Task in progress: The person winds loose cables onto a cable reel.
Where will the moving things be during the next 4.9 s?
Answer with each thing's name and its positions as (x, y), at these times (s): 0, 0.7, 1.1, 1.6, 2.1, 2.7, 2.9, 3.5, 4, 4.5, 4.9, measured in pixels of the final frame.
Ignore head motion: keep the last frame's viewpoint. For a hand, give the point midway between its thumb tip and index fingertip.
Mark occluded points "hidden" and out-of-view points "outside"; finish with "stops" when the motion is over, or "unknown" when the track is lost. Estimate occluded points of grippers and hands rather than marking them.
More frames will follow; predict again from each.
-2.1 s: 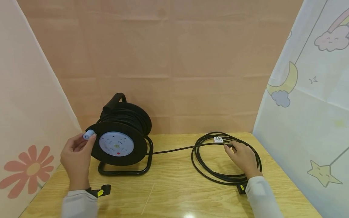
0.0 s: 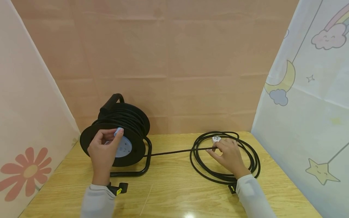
left hand: (119, 132) (133, 140) (138, 146) (141, 150) (142, 155) (141, 162) (141, 164) (138, 168) (134, 170) (127, 172) (122, 173)
right hand: (214, 153) (205, 155) (205, 155) (206, 159) (204, 154) (199, 148) (197, 148) (195, 147) (193, 148) (189, 151) (189, 152)

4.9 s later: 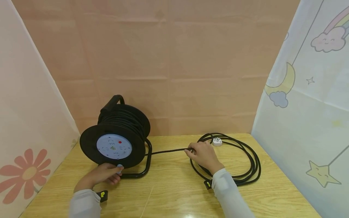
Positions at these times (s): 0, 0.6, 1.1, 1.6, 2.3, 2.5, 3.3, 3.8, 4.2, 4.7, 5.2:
left hand: (121, 175) (113, 174) (107, 172) (100, 170) (95, 167) (95, 167) (93, 165) (92, 163) (89, 159) (85, 152) (84, 146)
right hand: (189, 154) (187, 154) (184, 157) (180, 154) (183, 148) (194, 139) (217, 137) (216, 135) (213, 141) (208, 141) (202, 139)

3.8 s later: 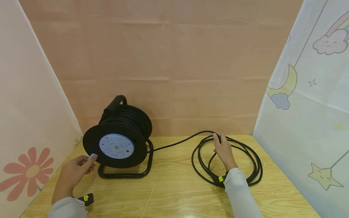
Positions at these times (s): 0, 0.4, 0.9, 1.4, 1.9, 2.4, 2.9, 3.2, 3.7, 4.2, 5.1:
left hand: (94, 163) (92, 158) (88, 151) (86, 145) (90, 137) (96, 133) (100, 131) (107, 131) (121, 133) (126, 135) (138, 143)
right hand: (217, 136) (214, 142) (209, 142) (204, 140) (199, 145) (198, 147) (198, 149) (199, 150) (200, 150) (201, 148) (200, 152)

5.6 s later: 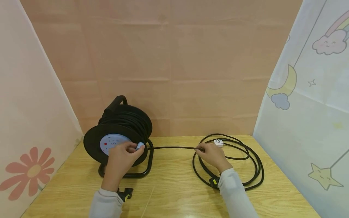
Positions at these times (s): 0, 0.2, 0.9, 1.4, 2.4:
left hand: (143, 150) (144, 153) (144, 160) (143, 164) unknown

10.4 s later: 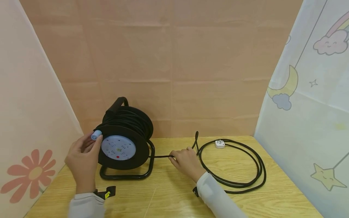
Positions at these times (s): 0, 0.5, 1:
left hand: (97, 135) (106, 134) unknown
right hand: (172, 159) (165, 153) unknown

